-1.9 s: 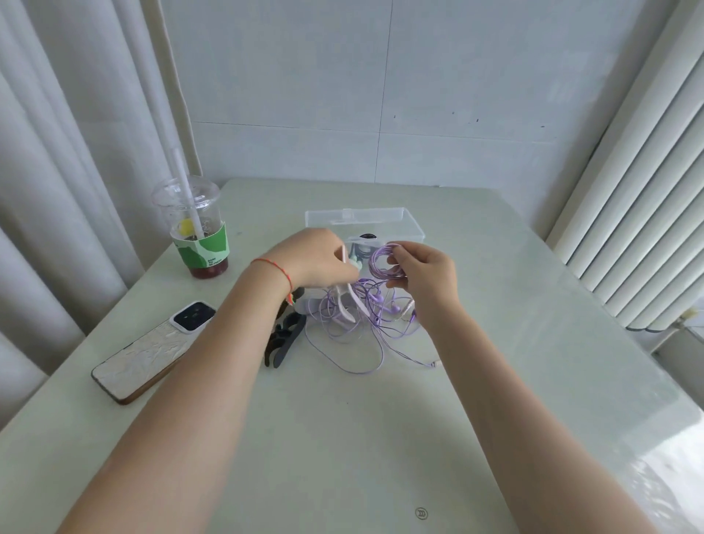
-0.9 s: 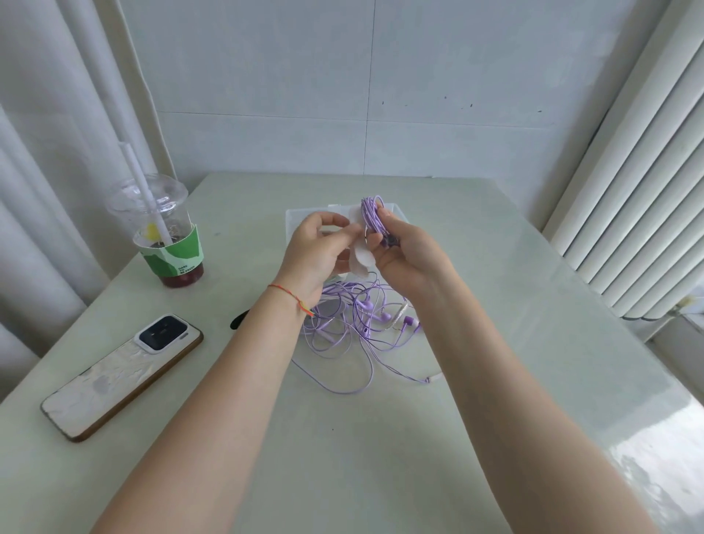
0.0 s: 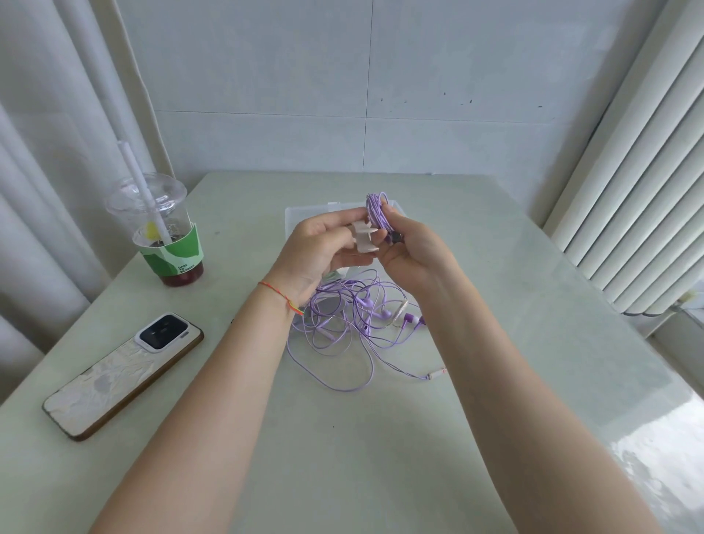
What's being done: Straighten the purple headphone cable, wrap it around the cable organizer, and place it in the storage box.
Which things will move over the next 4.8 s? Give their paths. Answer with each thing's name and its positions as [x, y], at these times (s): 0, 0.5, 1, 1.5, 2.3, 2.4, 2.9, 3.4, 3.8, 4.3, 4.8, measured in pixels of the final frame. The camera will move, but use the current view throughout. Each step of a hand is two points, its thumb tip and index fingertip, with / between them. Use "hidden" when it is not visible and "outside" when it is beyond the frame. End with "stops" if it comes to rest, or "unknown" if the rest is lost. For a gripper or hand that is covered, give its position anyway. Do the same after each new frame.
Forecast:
light purple earphones: [378, 214] [383, 211] [375, 227] [376, 230] [377, 236] [377, 237] [380, 239] [376, 242] [378, 232] [368, 231] [359, 226]
white cable organizer: [363, 237] [359, 227] [355, 252] [356, 259] [356, 256] [358, 255] [360, 253] [365, 248] [375, 229] [361, 224] [344, 222]
left hand: [357, 237]/[378, 215] [362, 219]/[368, 239] [366, 244]/[366, 230] [370, 253]/[374, 239] [361, 249]/[367, 227] [358, 240]/[369, 229] [368, 245]/[367, 222] [367, 254]/[367, 219] [367, 248]/[370, 227] [348, 247]/[355, 223] [319, 201]/[340, 217]
right hand: [376, 209]/[371, 208] [382, 206]/[378, 203] [381, 211]/[369, 211] [380, 214]/[368, 215] [382, 221]/[371, 224] [382, 223]/[370, 225] [380, 222]/[371, 224] [381, 224]/[371, 230] [387, 216]/[377, 215] [394, 202]/[388, 222] [372, 219]/[375, 233]

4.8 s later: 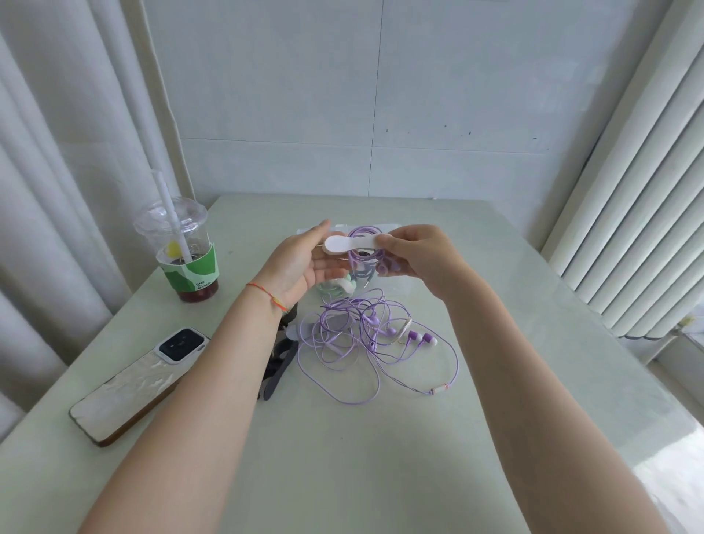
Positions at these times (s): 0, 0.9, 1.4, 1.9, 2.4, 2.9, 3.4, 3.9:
light purple earphones: [366, 248] [346, 256] stops
dark purple earphones: [382, 327] [382, 327] [387, 323] [403, 268] [398, 256] [388, 259] [390, 262] [410, 220]
left hand: [329, 224]/[349, 239] [303, 248]/[313, 241] [358, 300]/[356, 291] [332, 258]/[337, 256] [359, 230]/[360, 240] [378, 258]/[377, 271] [380, 275]/[375, 259] [331, 236]/[324, 260]
right hand: [378, 242]/[380, 254] [367, 232]/[372, 241] [390, 297]/[388, 301] [418, 214]/[409, 212] [410, 221]/[405, 222] [416, 215]/[405, 236] [402, 217]/[412, 232] [472, 192]/[443, 238]

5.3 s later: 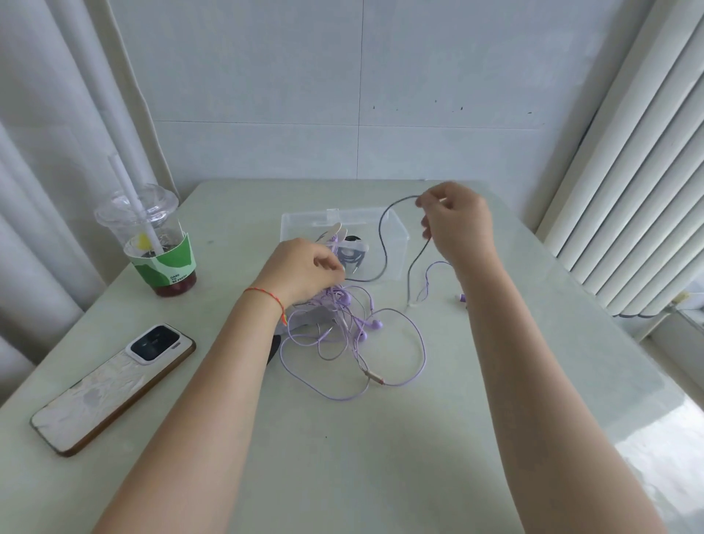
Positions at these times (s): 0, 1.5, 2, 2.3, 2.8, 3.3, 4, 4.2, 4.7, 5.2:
dark purple earphones: [385, 237] [396, 248] [389, 287] [388, 279] [390, 274] [370, 279] [369, 278] [368, 279] [371, 284] [372, 288]
left hand: [341, 274]/[341, 274] [353, 267]/[339, 278] [338, 233]/[359, 235] [357, 241]/[360, 257] [367, 240]/[385, 235] [336, 221]/[343, 210] [330, 215]/[356, 213] [332, 214]/[356, 210] [334, 210]/[357, 202] [353, 237]/[369, 236]
right hand: [431, 200]/[419, 205] [394, 211]/[394, 216] [427, 226]/[413, 222] [374, 244]/[348, 231] [382, 211]/[377, 223] [346, 248]/[350, 266] [381, 245]/[371, 256] [384, 246]/[377, 257] [353, 263]/[351, 276] [368, 243]/[365, 253]

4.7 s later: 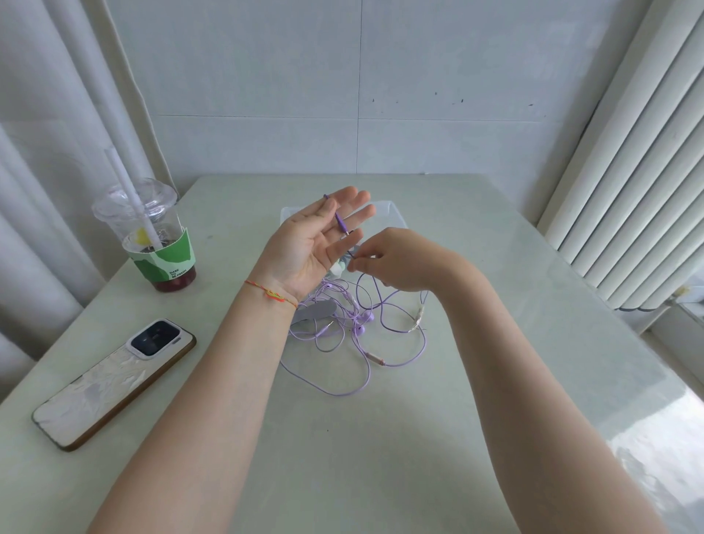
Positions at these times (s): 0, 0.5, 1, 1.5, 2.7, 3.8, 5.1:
dark purple earphones: [372, 277] [373, 282] [379, 278] [336, 229] [340, 241] [331, 224] [341, 217]
left hand: [334, 203]/[357, 195] [353, 231]/[370, 229] [369, 235]/[385, 251] [327, 201]/[349, 190] [347, 231]/[364, 221] [327, 206]/[346, 196] [331, 203]/[356, 192]
right hand: [354, 256]/[352, 270] [368, 236]/[366, 246] [371, 214]/[369, 221] [350, 261]/[342, 272] [366, 262]/[368, 269] [355, 257]/[355, 267] [360, 245]/[362, 266]

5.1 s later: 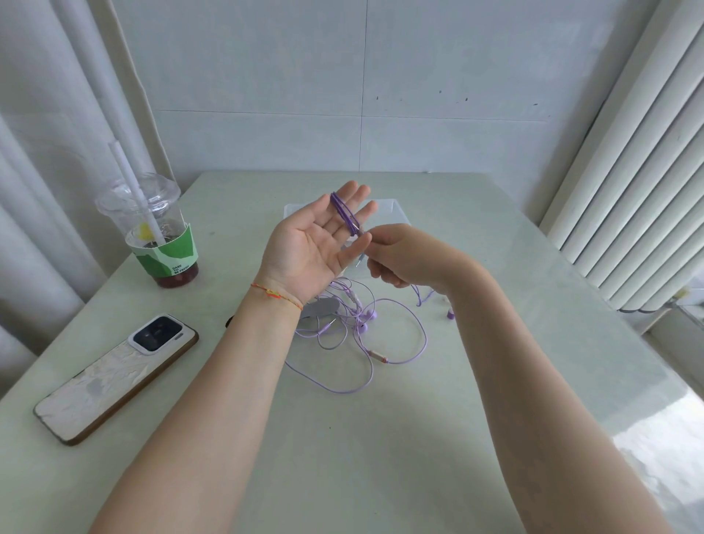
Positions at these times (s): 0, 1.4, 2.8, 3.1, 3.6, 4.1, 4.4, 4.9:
dark purple earphones: [345, 215] [366, 249] [366, 234] [345, 212] [353, 239] [366, 254] stops
left hand: [336, 200]/[361, 190] [362, 219]/[363, 249] [360, 208]/[375, 216] [330, 195]/[352, 180] [367, 218]/[376, 223] [360, 223]/[355, 246] [362, 217]/[348, 238] [359, 224]/[366, 228]
right hand: [364, 243]/[366, 264] [368, 216]/[373, 228] [372, 202]/[373, 221] [365, 246]/[357, 262] [377, 241]/[381, 249] [376, 223]/[374, 234] [358, 232]/[362, 225] [372, 232]/[360, 228]

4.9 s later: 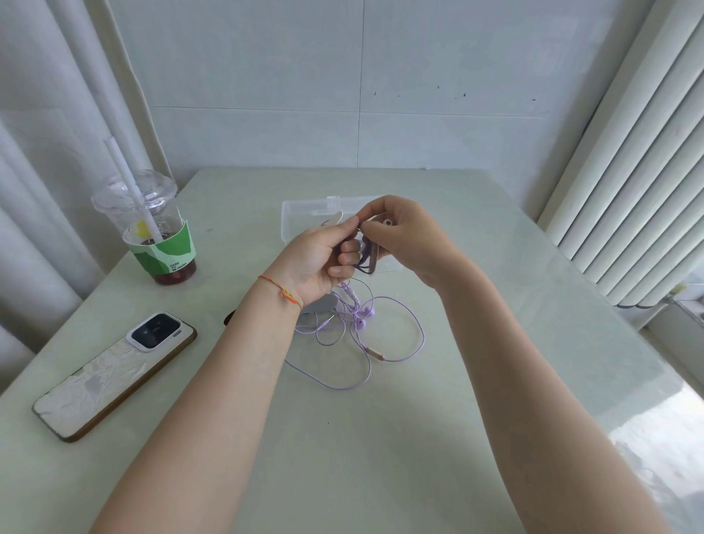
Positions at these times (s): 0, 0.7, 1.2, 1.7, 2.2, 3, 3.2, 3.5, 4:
dark purple earphones: [365, 252] [322, 270] [325, 312] [337, 310] [349, 310] [355, 299] [357, 298] [362, 288] [361, 288]
black cable organizer: [230, 318] [230, 318] [251, 310] [261, 262] [301, 295] [341, 321] [343, 329] [339, 334] [331, 335]
left hand: [357, 220]/[363, 224] [317, 239]/[317, 258] [260, 297]/[248, 279] [276, 261]/[271, 251] [303, 268]/[323, 261] [344, 285]/[350, 280] [355, 301]/[360, 289] [348, 291]/[363, 286] [340, 284]/[353, 286]
right hand: [370, 228]/[358, 224] [321, 246]/[325, 247] [326, 292]/[326, 294] [341, 291]/[342, 292] [350, 285]/[354, 288] [359, 279]/[358, 284] [361, 275]/[362, 282] [365, 266]/[363, 275] [366, 263]/[365, 272]

